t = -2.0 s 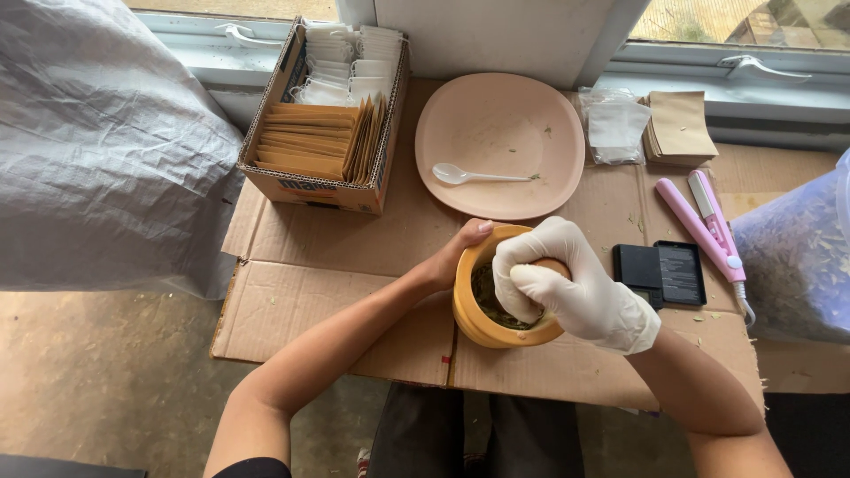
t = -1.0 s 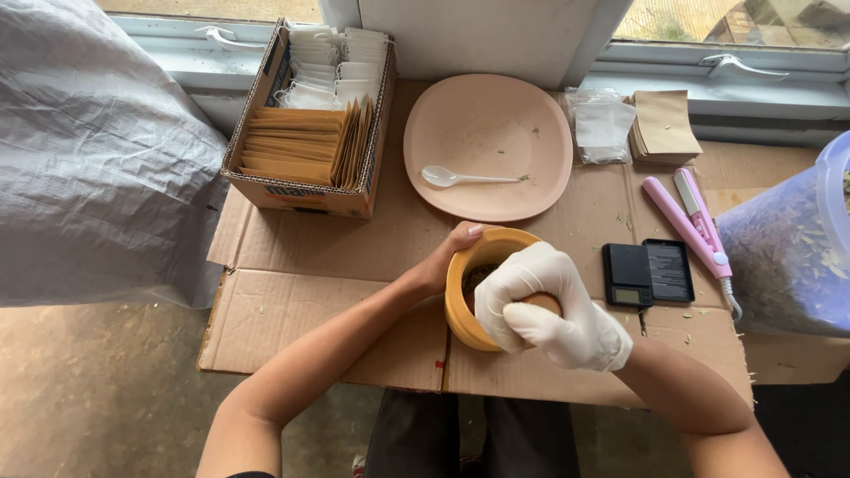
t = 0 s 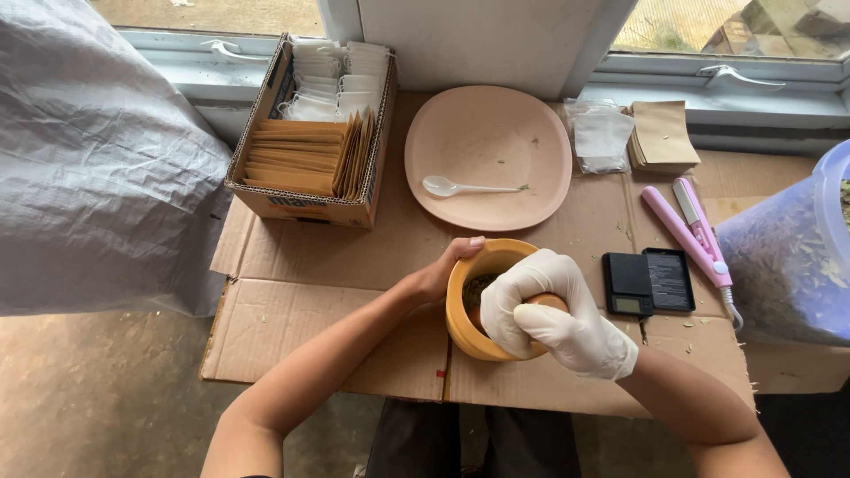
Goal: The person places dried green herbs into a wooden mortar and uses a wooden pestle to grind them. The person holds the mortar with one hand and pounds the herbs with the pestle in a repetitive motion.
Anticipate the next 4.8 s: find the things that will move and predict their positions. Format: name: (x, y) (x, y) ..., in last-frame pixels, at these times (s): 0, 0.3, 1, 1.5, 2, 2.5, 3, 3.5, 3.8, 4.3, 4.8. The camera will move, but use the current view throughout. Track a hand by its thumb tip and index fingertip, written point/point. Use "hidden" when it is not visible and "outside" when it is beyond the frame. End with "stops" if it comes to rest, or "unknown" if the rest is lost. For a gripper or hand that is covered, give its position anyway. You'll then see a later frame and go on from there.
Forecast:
wooden pestle: (526, 307) (540, 330) (524, 308) (527, 311) (535, 313) (536, 320) (541, 289) (525, 284) (528, 296) stops
left hand: (487, 238)/(519, 259) (480, 240)/(512, 267) (483, 234)/(528, 250) (481, 241)/(521, 263) (482, 241)/(522, 268) (484, 236)/(527, 261) (479, 240)/(524, 254) (474, 242)/(513, 256) (475, 239)/(517, 250) (468, 241)/(506, 253) (478, 237)/(522, 248)
right hand: (493, 325)/(526, 355) (529, 339)/(557, 373) (507, 320)/(527, 354) (524, 332)/(531, 353) (524, 337)/(528, 359) (514, 338)/(519, 363) (505, 284)/(531, 326) (517, 243)/(520, 281) (533, 257)/(533, 293) (508, 268)/(511, 302) (512, 299)/(527, 335)

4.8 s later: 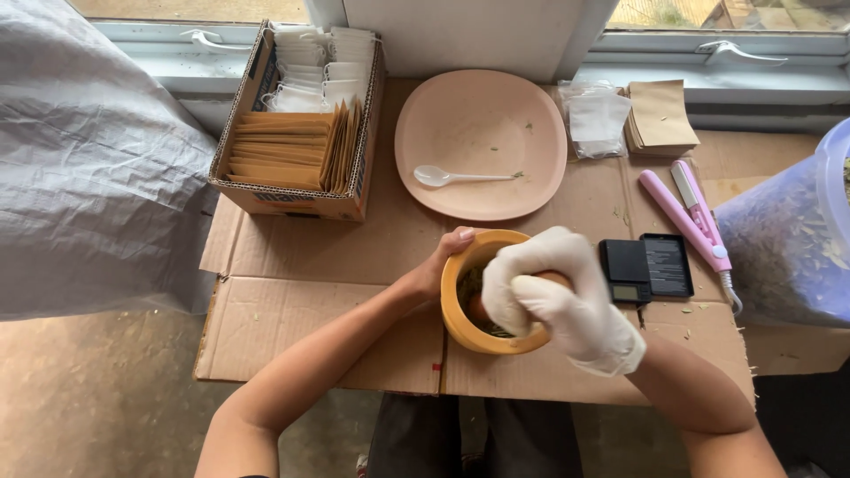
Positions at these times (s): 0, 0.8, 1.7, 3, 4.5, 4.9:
left hand: (470, 228)/(515, 238) (471, 228)/(515, 236) (473, 228)/(507, 244) (474, 231)/(507, 253) (471, 231)/(505, 252) (471, 229)/(513, 242)
right hand: (500, 297)/(518, 332) (484, 293)/(510, 326) (487, 322)/(527, 352) (492, 269)/(508, 310) (487, 269)/(517, 305) (482, 286)/(515, 328)

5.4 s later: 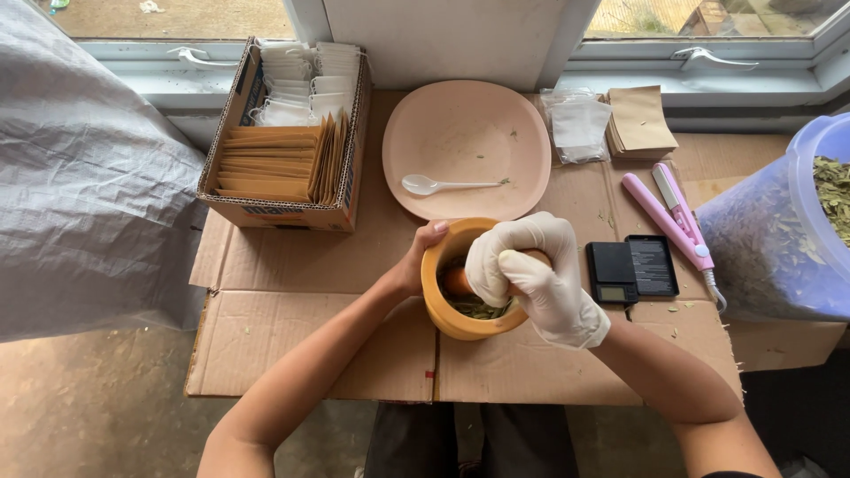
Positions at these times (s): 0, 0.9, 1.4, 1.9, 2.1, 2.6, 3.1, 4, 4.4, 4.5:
wooden pestle: (493, 275) (495, 288) (499, 292) (492, 285) (518, 293) (495, 280) (506, 287) (509, 281) (511, 285) (505, 288)
right hand: (478, 261)/(494, 297) (485, 276)/(493, 315) (491, 272)/(498, 315) (478, 242)/(480, 278) (512, 234)/(513, 284) (488, 224)/(493, 263) (495, 236)/(488, 296) (521, 283)/(525, 330) (503, 295)/(511, 337) (482, 288)/(498, 327)

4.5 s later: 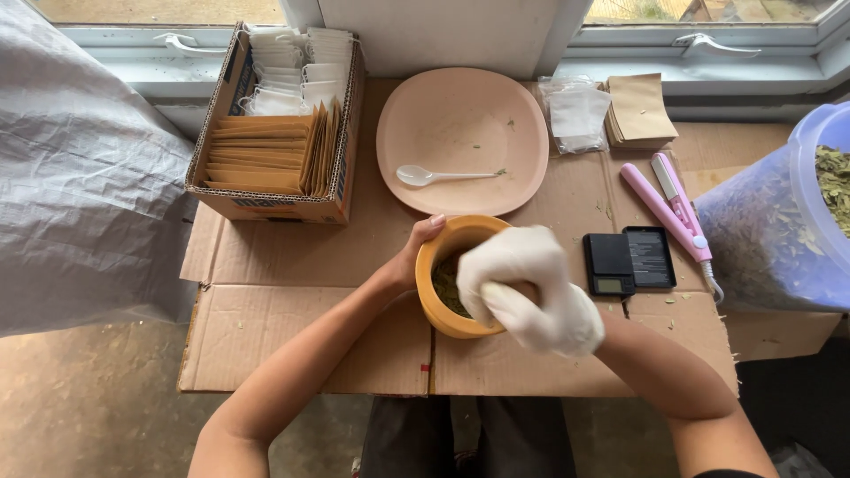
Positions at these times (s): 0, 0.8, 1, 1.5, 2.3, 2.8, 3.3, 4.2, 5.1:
wooden pestle: (498, 285) (505, 290) (501, 299) (507, 272) (496, 277) (479, 271) (476, 280) (501, 278) (512, 270)
wooden mortar: (471, 276) (473, 277) (476, 282) (476, 276) (479, 278) (476, 277) (475, 280) (480, 275) (489, 280)
left hand: (435, 212)/(487, 215) (438, 215)/(487, 219) (443, 222)/(491, 225) (447, 219)/(494, 225) (448, 218)/(490, 227) (449, 218)/(489, 230) (453, 215)/(489, 233) (455, 217)/(502, 230) (458, 220)/(504, 226)
right hand: (474, 285)/(491, 325) (471, 281)/(490, 328) (489, 269)/(499, 318) (469, 255)/(493, 303) (484, 245)/(492, 283) (467, 236)/(480, 284) (474, 240)/(478, 275) (513, 264)/(526, 289) (506, 228)/(515, 269)

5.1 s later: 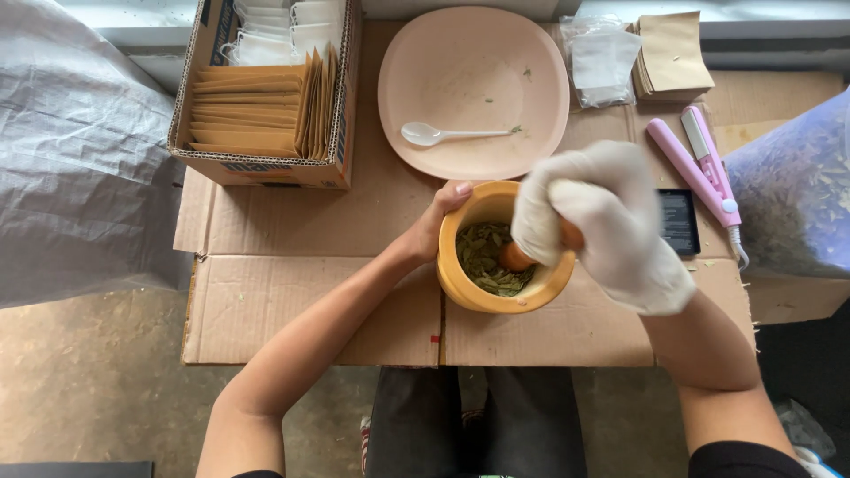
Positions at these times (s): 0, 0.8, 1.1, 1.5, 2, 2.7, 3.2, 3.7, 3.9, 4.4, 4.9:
wooden pestle: (543, 243) (545, 250) (525, 255) (531, 284) (508, 272) (521, 285) (509, 283) (507, 267) (523, 263) (513, 264) (524, 241)
left hand: (471, 182)/(520, 188) (460, 183)/(506, 189) (463, 182)/(513, 182) (469, 183)/(512, 195) (467, 184)/(513, 203) (471, 179)/(510, 190) (461, 174)/(503, 182) (461, 177)/(509, 177) (463, 179)/(515, 181) (458, 177)/(509, 177) (461, 180)/(509, 184)
right hand: (540, 195)/(545, 241) (596, 185)/(580, 236) (536, 206)/(538, 250) (568, 253)/(573, 295) (523, 264)/(541, 287) (525, 288)/(530, 322) (484, 288)/(507, 324) (495, 260)/(501, 300) (502, 250)/(507, 292) (488, 253)/(503, 293) (529, 187)/(530, 219)

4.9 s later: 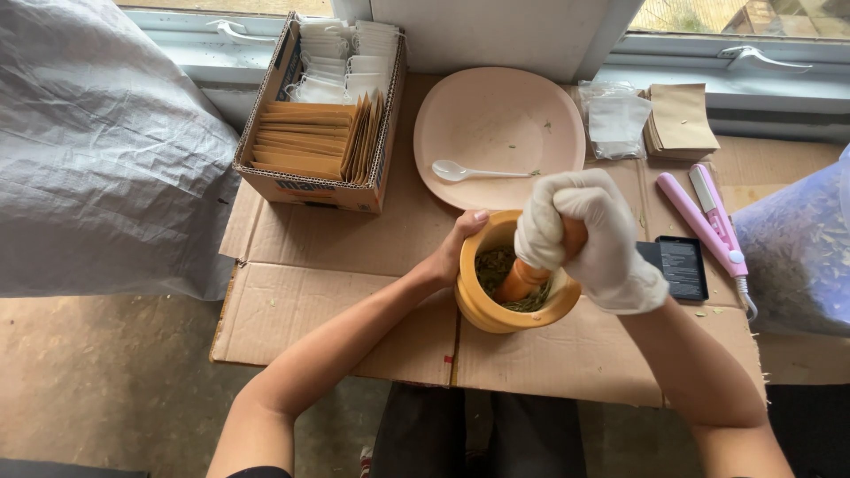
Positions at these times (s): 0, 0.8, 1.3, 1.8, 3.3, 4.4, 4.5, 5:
wooden pestle: (542, 260) (538, 260) (570, 259) (545, 277) (544, 253) (568, 264) (551, 257) (561, 261)
right hand: (548, 212)/(548, 241) (545, 224)/(542, 262) (585, 245)/(589, 276) (541, 293)/(545, 317) (551, 250)/(549, 299) (574, 241)/(570, 273) (555, 233)/(548, 264) (575, 242)/(579, 268)

